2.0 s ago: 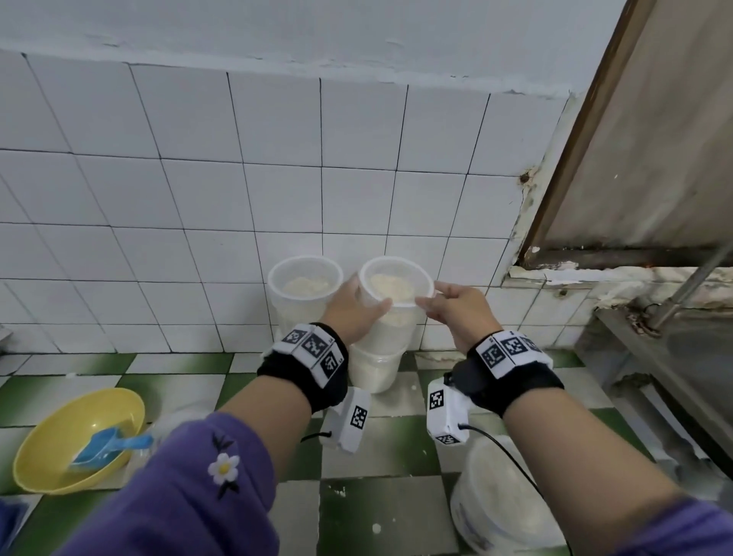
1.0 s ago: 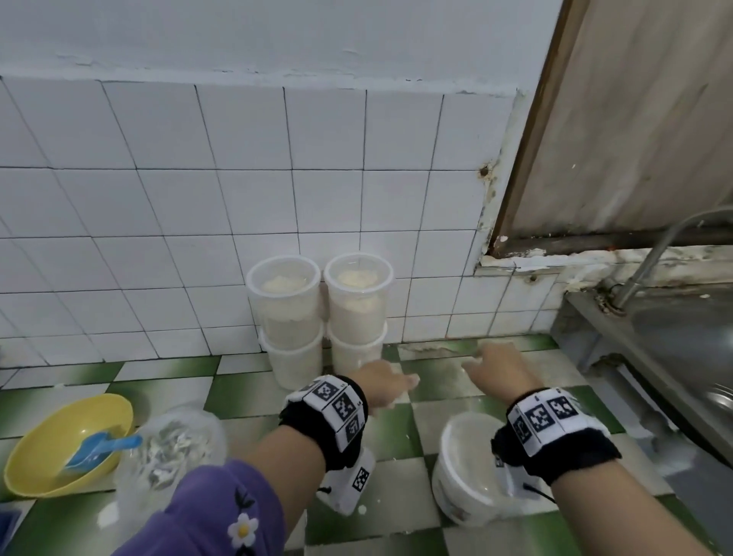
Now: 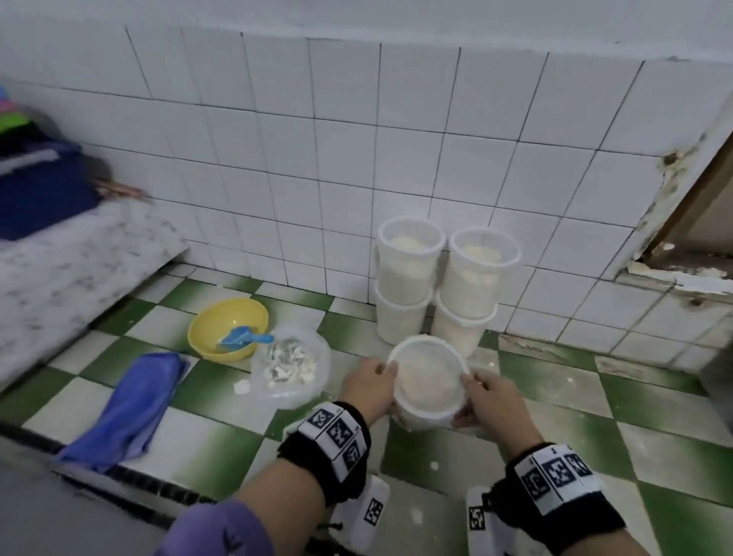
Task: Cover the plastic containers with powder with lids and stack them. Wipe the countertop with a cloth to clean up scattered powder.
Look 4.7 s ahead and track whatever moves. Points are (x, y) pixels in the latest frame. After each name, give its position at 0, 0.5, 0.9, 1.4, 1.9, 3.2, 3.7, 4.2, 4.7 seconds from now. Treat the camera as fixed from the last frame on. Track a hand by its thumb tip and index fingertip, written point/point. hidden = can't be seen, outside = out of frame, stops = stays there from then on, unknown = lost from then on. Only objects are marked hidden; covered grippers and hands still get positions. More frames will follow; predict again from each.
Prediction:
lidded plastic container of powder with label: (427, 383) (334, 287) (339, 293) stops
clear plastic bag with powder residue: (290, 366) (290, 366) (290, 366) (290, 366) (290, 366) outside outside outside outside
left hand: (396, 365)/(397, 377) (298, 282)/(304, 289) (310, 282)/(314, 278) (306, 272)/(304, 271) (259, 380)/(243, 387) outside outside outside (56, 445)/(54, 440)
right hand: (463, 381)/(452, 389) (342, 289)/(353, 261) (341, 294)/(354, 269) (344, 297)/(362, 281) (310, 433)/(304, 419) (179, 486)/(172, 491) (172, 487)/(160, 477) (180, 486)/(171, 470) (234, 486)/(205, 473)

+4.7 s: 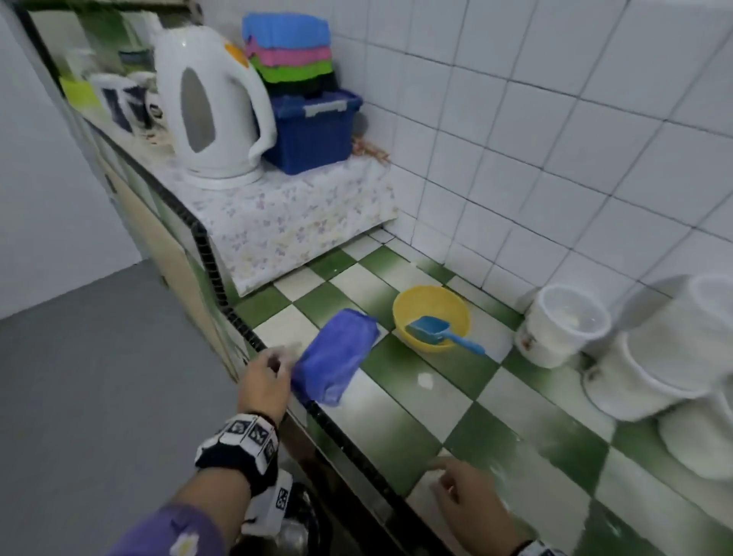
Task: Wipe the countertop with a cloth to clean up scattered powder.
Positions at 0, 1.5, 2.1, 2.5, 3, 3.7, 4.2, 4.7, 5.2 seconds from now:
blue cloth: (336, 355) outside outside (604, 494) (498, 515) outside outside outside outside
left hand: (287, 365)/(283, 359) (448, 407)/(452, 401) (413, 408)/(424, 385) (390, 406)/(397, 382) (391, 430)/(392, 397) (442, 464)/(439, 428) (465, 479)/(460, 433) stops
right hand: (430, 494)/(411, 468) outside outside (579, 517)/(598, 486) outside/(491, 521) outside outside outside outside

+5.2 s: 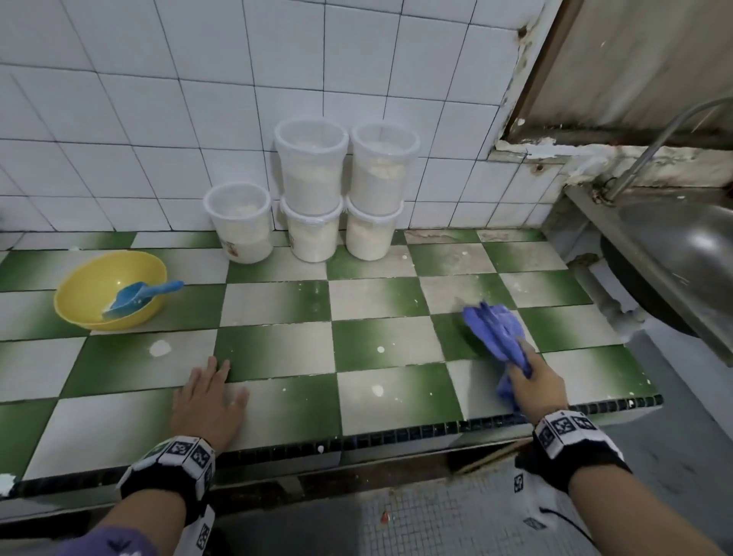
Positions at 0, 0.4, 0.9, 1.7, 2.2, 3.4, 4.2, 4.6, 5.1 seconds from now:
blue cloth: (499, 340) (462, 316) (320, 292) (207, 435) (279, 322) (137, 408) (330, 324) (329, 370) (200, 471)
left hand: (243, 387)/(224, 360) (228, 374)/(211, 350) (165, 388)/(153, 367) (113, 412)/(110, 390) (84, 412)/(80, 388) (40, 424)/(33, 401) (37, 410)/(38, 387) (87, 406)/(89, 384) (98, 417)/(96, 389)
right hand: (513, 369)/(519, 343) (452, 339)/(470, 315) (325, 319)/(327, 290) (238, 451)/(204, 433) (298, 344)/(294, 311) (171, 427)/(132, 417) (354, 360)/(345, 322) (348, 419)/(326, 380) (238, 493)/(198, 474)

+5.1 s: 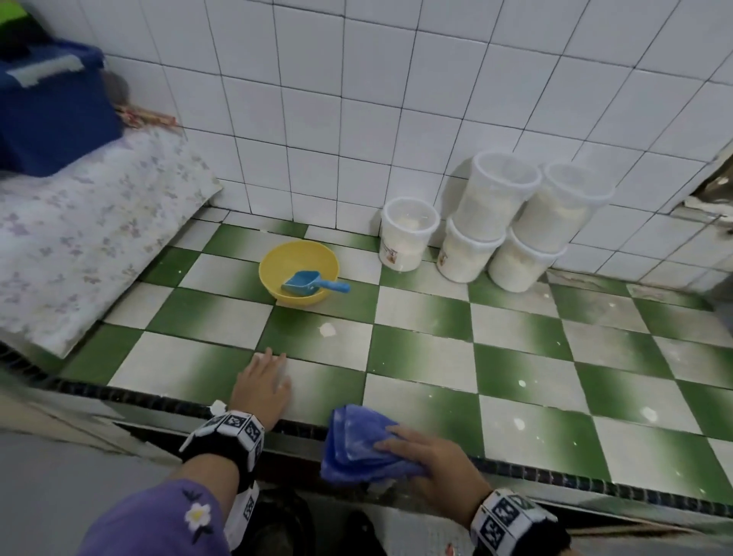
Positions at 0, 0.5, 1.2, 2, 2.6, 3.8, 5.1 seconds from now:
blue cloth: (366, 447) (310, 361) (324, 353) (324, 353) (332, 360) (336, 304) (315, 381)
yellow bowl with blue scoop: (299, 272) (299, 272) (321, 245) (344, 235) stops
left hand: (282, 375)/(279, 351) (253, 324)/(251, 320) (289, 252)/(290, 242) (313, 296)/(305, 291) (302, 334)/(296, 337) (297, 289)/(279, 294) (272, 364)/(274, 349)
right hand: (400, 478)/(374, 449) (323, 368)/(322, 366) (357, 245)/(349, 252) (364, 333)/(367, 319) (381, 350)/(378, 349) (379, 282)/(385, 304) (339, 379)/(343, 362)

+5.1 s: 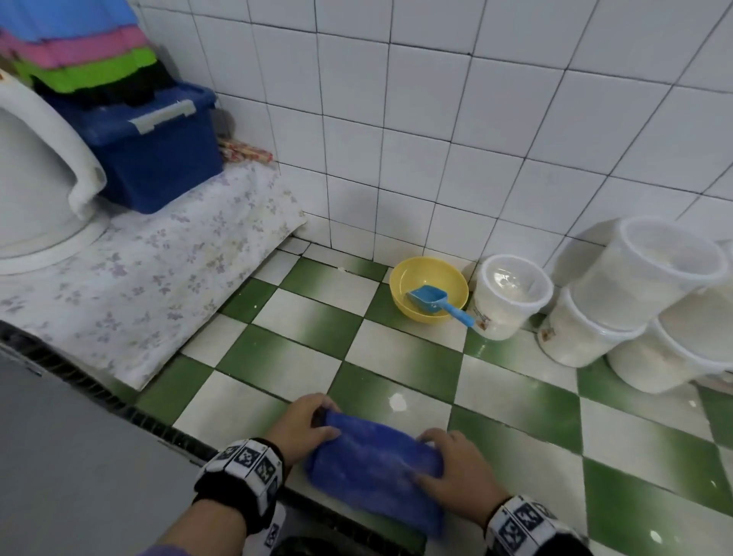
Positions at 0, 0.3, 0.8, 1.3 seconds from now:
blue cloth: (378, 470) (343, 374) (335, 275) (345, 276)
left hand: (333, 436)/(338, 422) (301, 344)/(303, 344) (298, 270)/(300, 261) (307, 267)/(310, 272)
right hand: (407, 477)/(413, 451) (379, 369)/(383, 370) (360, 284)/(361, 272) (368, 291)/(370, 286)

